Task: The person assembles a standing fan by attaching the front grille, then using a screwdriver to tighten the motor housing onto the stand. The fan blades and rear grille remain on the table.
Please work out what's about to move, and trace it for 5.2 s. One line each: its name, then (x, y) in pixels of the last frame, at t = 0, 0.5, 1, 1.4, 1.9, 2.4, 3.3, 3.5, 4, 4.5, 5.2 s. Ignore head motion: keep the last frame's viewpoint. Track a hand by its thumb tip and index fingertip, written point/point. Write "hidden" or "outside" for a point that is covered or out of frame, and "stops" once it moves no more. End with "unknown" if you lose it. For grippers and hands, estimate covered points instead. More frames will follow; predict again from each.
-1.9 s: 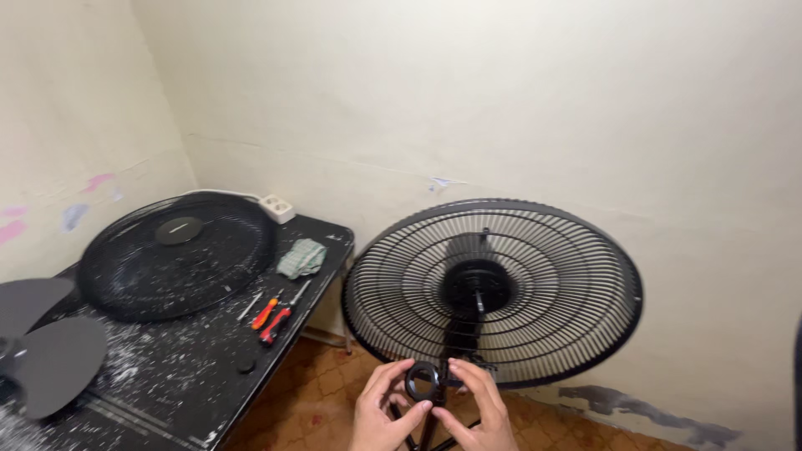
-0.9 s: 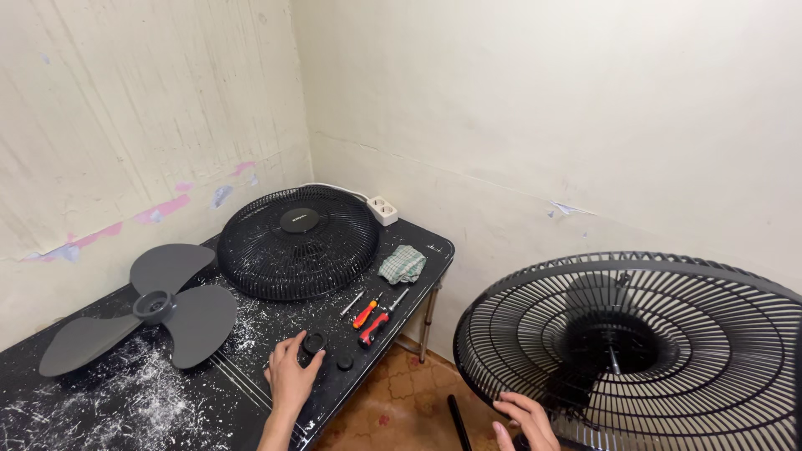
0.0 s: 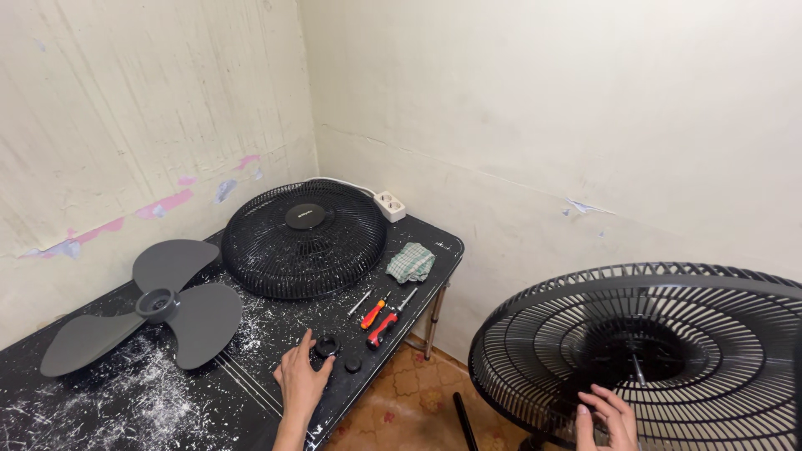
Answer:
black rear fan grille with open hub: (637, 358) (637, 358) (637, 358) (635, 355) (643, 357) (660, 390) (713, 448) (709, 447) (723, 441) (637, 385) (518, 381)
left hand: (332, 361)/(307, 331) (315, 348)/(312, 341) (439, 348)/(435, 324) (449, 348)/(470, 330) (457, 341)/(490, 332) (452, 359)/(493, 360) (458, 389)/(463, 347) (458, 385)/(470, 348) (466, 383)/(479, 342) (407, 361)/(428, 323) (291, 359)/(328, 321)
right hand: (582, 405)/(585, 393) (618, 419)/(621, 409) outside outside outside/(786, 435) outside outside outside outside outside outside/(676, 427)

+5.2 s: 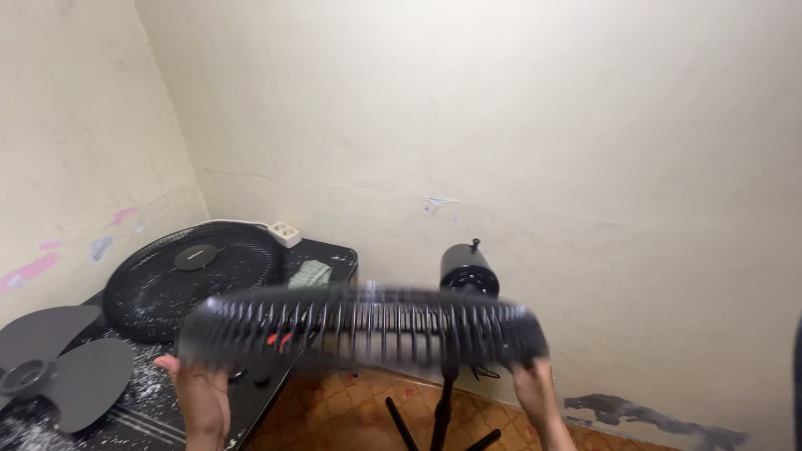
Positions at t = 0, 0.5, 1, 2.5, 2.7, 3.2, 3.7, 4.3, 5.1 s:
black rear fan grille with open hub: (363, 328) (325, 361) (255, 378) outside outside outside outside outside outside
gray three-blade fan propeller: (25, 378) (25, 378) (25, 378) (25, 378) (25, 378) (25, 378) (52, 380) (53, 371) (59, 371)
left hand: (158, 363)/(201, 331) (125, 388)/(152, 357) (72, 427)/(56, 391) outside outside outside outside outside outside
right hand: (509, 354)/(503, 337) (472, 342)/(451, 309) (404, 329)/(402, 288) outside outside (93, 392)/(120, 358) (114, 412)/(114, 424) (107, 397)/(116, 404) (113, 404)/(109, 416)

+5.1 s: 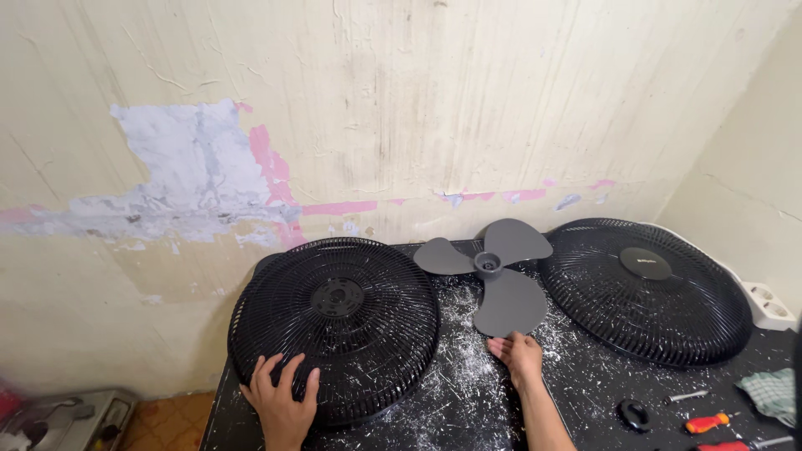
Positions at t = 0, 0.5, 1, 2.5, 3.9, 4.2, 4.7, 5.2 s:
left hand: (316, 374)/(301, 360) (321, 380)/(303, 362) (350, 418)/(329, 382) outside outside outside outside outside
right hand: (516, 330)/(506, 334) (511, 354)/(531, 347) (517, 409)/(511, 398) outside outside outside outside outside

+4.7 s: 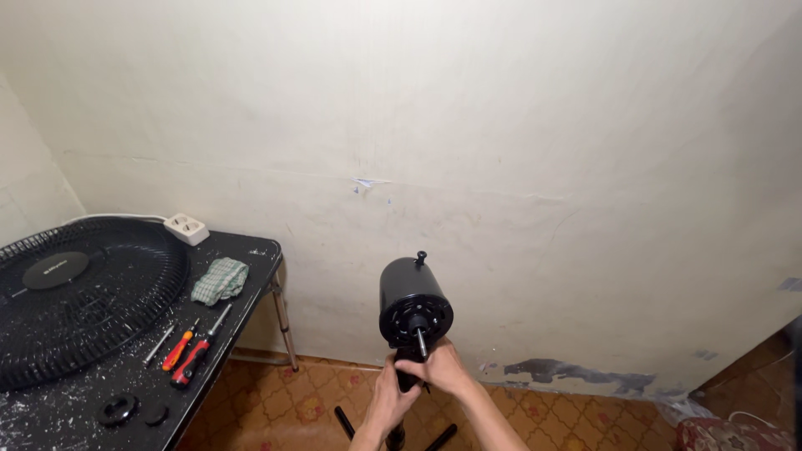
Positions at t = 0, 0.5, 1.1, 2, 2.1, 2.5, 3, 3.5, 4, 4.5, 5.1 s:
large red and black screwdriver: (195, 355) (195, 355) (195, 355) (195, 355) (195, 355) (195, 355) (195, 355) (195, 355) (195, 355) (195, 350) (237, 336)
left hand: (418, 383)/(399, 354) (422, 376)/(403, 343) (393, 356)/(383, 313) (248, 370)/(256, 347) (229, 359)/(220, 358) (104, 428)/(110, 415) (137, 388)/(138, 377) (173, 357)/(168, 356) (187, 351)/(177, 351) (204, 362)/(187, 361) (245, 341)/(238, 337)
right hand: (403, 357)/(409, 337) (408, 347)/(409, 333) (407, 344)/(412, 326) (472, 370)/(476, 334) (448, 334)/(455, 295) (402, 293)/(405, 274) (422, 283)/(417, 272) (422, 281)/(419, 274) (421, 283)/(419, 276) (432, 288)/(421, 275) (428, 289)/(416, 276)

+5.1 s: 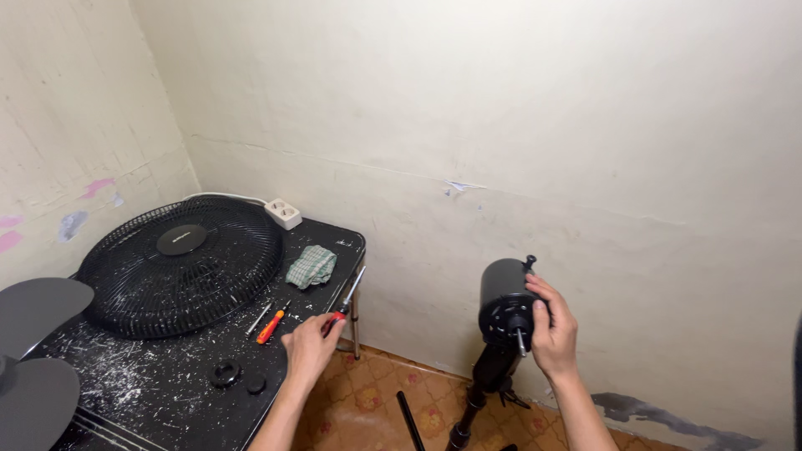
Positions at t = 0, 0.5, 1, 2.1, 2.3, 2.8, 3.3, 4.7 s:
black fan stand with motor housing: (509, 301) (509, 301) (509, 301) (509, 301) (522, 309) (490, 299) (481, 293) (488, 292)
large red and black screwdriver: (337, 317) (469, 372) (561, 418) (578, 409) (583, 409) (581, 382) (574, 367) (560, 356)
left hand: (341, 323)/(334, 318) (474, 376)/(474, 370) (545, 389)/(527, 395) (500, 365)/(481, 313) (531, 372)/(521, 353) (509, 349)/(498, 340) (437, 298)/(439, 280) (480, 260)/(481, 250)
right hand: (539, 302)/(527, 286) (585, 357)/(581, 343) (586, 444)/(548, 426) (604, 426)/(566, 424) (611, 424)/(572, 416) (610, 393)/(588, 392) (602, 376)/(577, 363) (583, 367)/(565, 351)

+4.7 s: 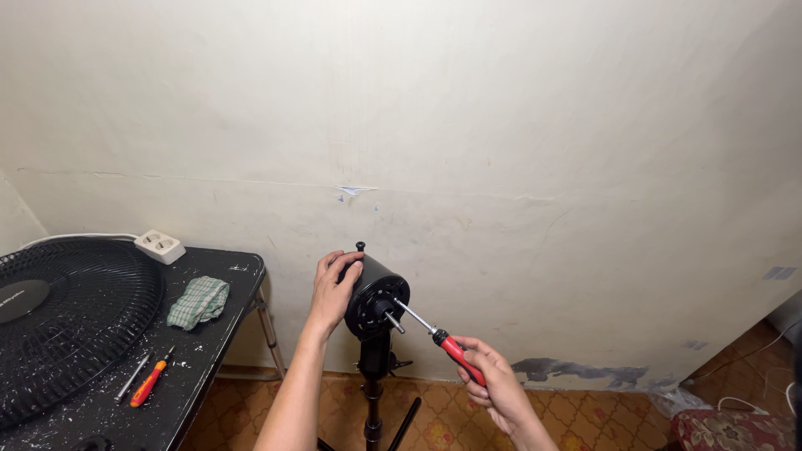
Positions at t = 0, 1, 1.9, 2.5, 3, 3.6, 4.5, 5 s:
large red and black screwdriver: (449, 346) (448, 342) (441, 351) (451, 351) (448, 347) (443, 337) (419, 384) (419, 381)
left hand: (359, 265)/(361, 254) (361, 272)/(362, 262) (364, 276)/(363, 264) (366, 277)/(366, 265) (371, 278)/(369, 265) (367, 277)/(377, 267) (361, 274)/(360, 260) (363, 273)/(362, 258)
right hand: (467, 353)/(453, 340) (478, 372)/(444, 333) (455, 364)/(443, 343) (469, 355)/(453, 342) (455, 364)/(450, 329) (475, 362)/(439, 335) (429, 396)/(419, 371) (427, 391)/(419, 367)

